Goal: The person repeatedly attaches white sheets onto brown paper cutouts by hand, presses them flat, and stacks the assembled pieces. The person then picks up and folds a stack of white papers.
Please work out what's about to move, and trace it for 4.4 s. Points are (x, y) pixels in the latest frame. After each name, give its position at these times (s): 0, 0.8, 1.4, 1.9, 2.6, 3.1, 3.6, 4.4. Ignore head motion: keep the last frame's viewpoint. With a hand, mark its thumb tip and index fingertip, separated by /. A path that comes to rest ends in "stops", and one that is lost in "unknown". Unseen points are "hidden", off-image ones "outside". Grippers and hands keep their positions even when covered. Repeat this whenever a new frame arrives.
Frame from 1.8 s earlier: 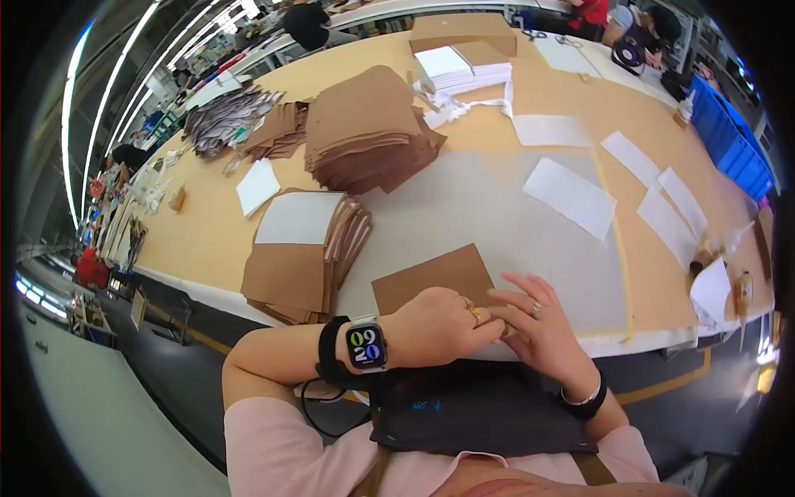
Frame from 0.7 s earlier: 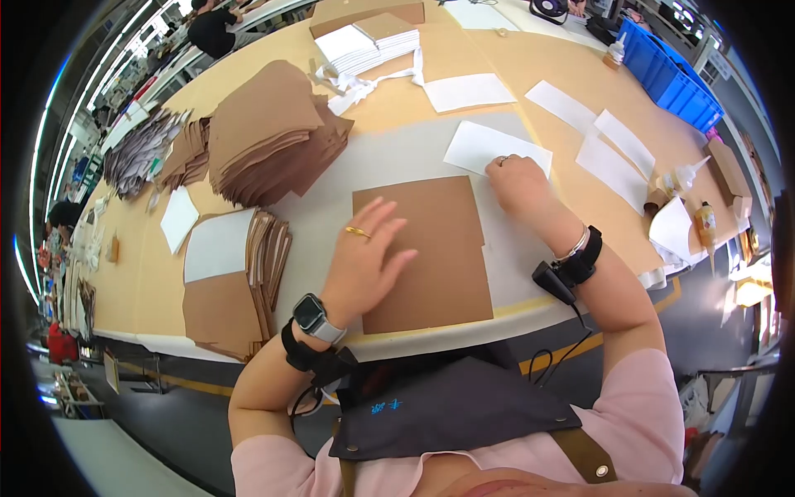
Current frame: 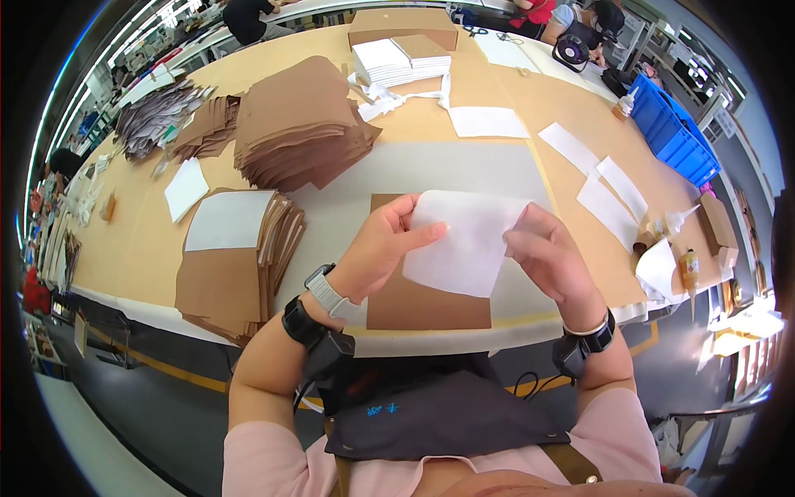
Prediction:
white sheet: (462, 241) (461, 295) (436, 217) (428, 218) stops
left hand: (444, 232)/(445, 200) (441, 303)/(460, 272) (388, 218)/(389, 215) (365, 205)/(362, 203) (369, 210)/(363, 207) (370, 211)/(364, 208) unknown
right hand: (508, 230)/(507, 221) (499, 294)/(479, 270) (469, 216)/(466, 217) (463, 216)/(459, 222) unknown

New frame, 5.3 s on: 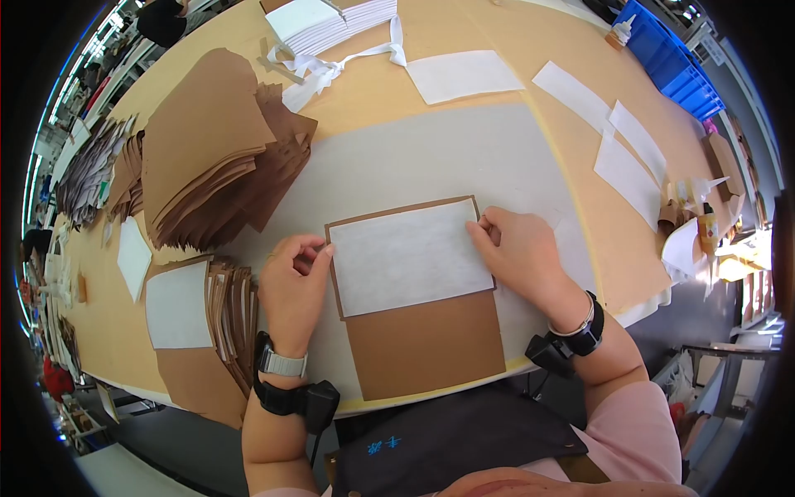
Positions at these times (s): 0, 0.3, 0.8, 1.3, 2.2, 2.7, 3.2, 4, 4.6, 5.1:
brown paper cutout: (420, 317) (420, 317) (420, 317) (420, 317) (420, 317) (420, 317) (420, 317) (401, 381) (194, 402) (191, 415)
white sheet: (410, 257) (412, 257) (410, 257) (414, 259) (396, 269) (405, 256) (406, 271) (400, 359) (156, 372) (169, 370)
right hand: (475, 226)/(486, 239) (474, 224)/(484, 238) (471, 227)/(486, 239) (488, 223)/(506, 243) (403, 252)/(393, 211) (428, 248)/(446, 193) (437, 342)/(447, 274) (437, 408)/(435, 401) (456, 353)/(450, 346) (460, 344)/(456, 341)

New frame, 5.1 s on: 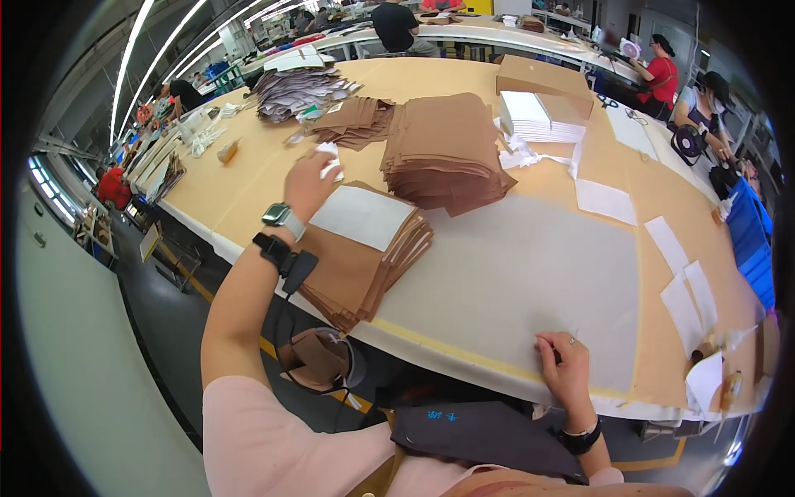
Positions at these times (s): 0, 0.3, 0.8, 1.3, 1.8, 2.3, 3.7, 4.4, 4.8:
brown paper cutout: (441, 130) (454, 122) (458, 125) (484, 153) (554, 300) (550, 315) (539, 328) stops
white sheet: (606, 201) (606, 201) (606, 201) (606, 201) (606, 201) (606, 201) (559, 344) (557, 283) (556, 285)
left hand: (344, 172)/(338, 158) (448, 152)/(451, 142) (444, 142)/(441, 138) (509, 218)/(502, 215) (540, 333)/(539, 315) (549, 324)/(558, 282) (542, 358)/(570, 334) (524, 264)/(525, 263) (500, 250)/(496, 246)
right hand: (543, 341)/(542, 338) (554, 338)/(552, 336) (553, 336)/(550, 334) (555, 336)/(571, 315) (553, 358)/(552, 341) (601, 279)/(605, 262) (609, 347)/(599, 300) (601, 290)/(598, 287) (589, 284)/(584, 286)

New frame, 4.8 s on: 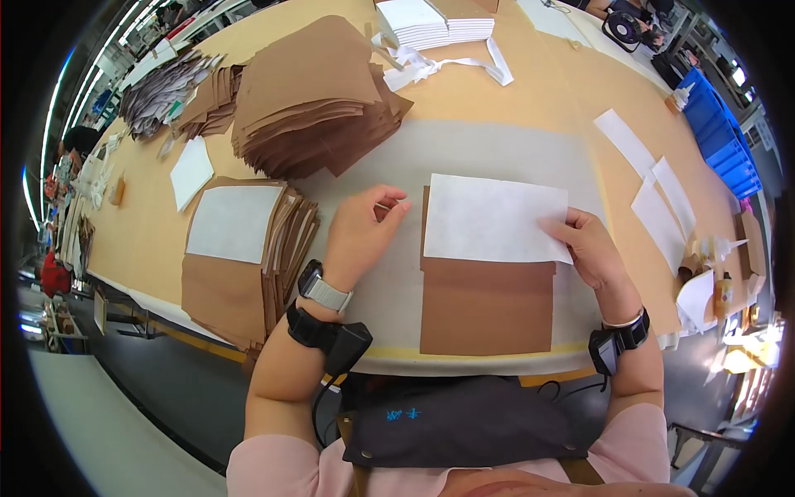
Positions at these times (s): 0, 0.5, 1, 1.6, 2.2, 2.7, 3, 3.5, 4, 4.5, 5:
left hand: (406, 205)/(402, 198) (419, 213)/(415, 203) (423, 217)/(424, 202) stops
right hand: (541, 220)/(534, 221) (533, 223)/(528, 225) (533, 225)/(528, 225) (534, 224)/(528, 226) (538, 223)/(534, 230) (549, 215)/(552, 232) (548, 216)/(554, 231) (547, 217)/(553, 232) (548, 218)/(555, 234) (552, 218)/(565, 231) (556, 194)/(561, 187)

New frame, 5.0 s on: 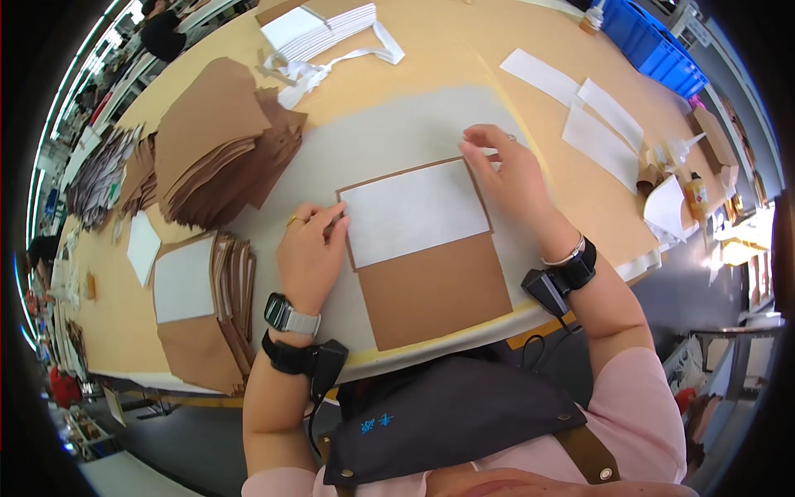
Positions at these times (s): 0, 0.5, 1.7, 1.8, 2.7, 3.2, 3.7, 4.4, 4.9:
brown paper cutout: (425, 261) (425, 261) (425, 261) (425, 261) (425, 261) (412, 267) (367, 342) (197, 325) (199, 351)
white sheet: (414, 212) (399, 214) hidden hidden (399, 218) (397, 228) (364, 300) (182, 278) (183, 293)
right hand: (464, 153)/(470, 144) (419, 210)/(415, 170) (482, 290)/(484, 243) (485, 280)/(484, 236) (424, 222)/(438, 167) (417, 327)/(409, 311) (408, 383)/(380, 373) (426, 308)/(411, 297) (426, 311)/(415, 300)

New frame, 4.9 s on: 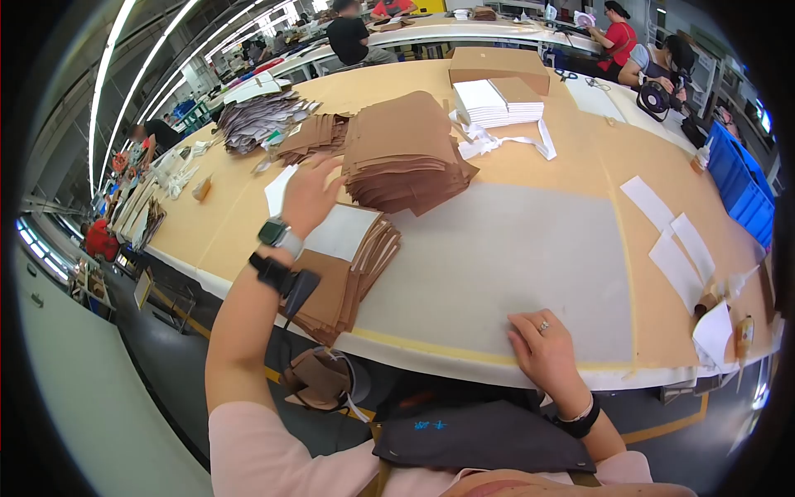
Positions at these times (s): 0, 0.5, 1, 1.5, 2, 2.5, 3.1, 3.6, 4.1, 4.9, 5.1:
brown paper cutout: (397, 127) (408, 124) (410, 123) (411, 123) (442, 173) (487, 308) (529, 300) (523, 297) (525, 299) (543, 317) (543, 317)
white sheet: (677, 267) (677, 267) (677, 267) (677, 267) (677, 267) (677, 267) (677, 267) (671, 264) (637, 277) (633, 320) (651, 335)
white sheet: (647, 203) (647, 203) (647, 203) (647, 203) (647, 203) (647, 203) (647, 203) (647, 203) (627, 228) (601, 250) (601, 246)
left hand: (339, 180)/(338, 164) (400, 150)/(403, 151) (394, 146)/(392, 143) (392, 141)/(390, 140) (459, 228)/(464, 223) (502, 305)/(499, 282) (531, 316)/(544, 278) (532, 318)/(545, 280) (529, 319)/(544, 279) (574, 264)/(600, 258) (579, 256)/(605, 247)
right hand: (516, 333)/(515, 319) (520, 335)/(520, 324) (521, 336)/(520, 327) (528, 330)/(528, 323) (534, 326)/(545, 296) (535, 347)/(531, 336) (571, 337)/(579, 322) (661, 273)/(660, 275) (628, 297)/(628, 294) (624, 352)/(625, 343) (664, 354)/(668, 339)

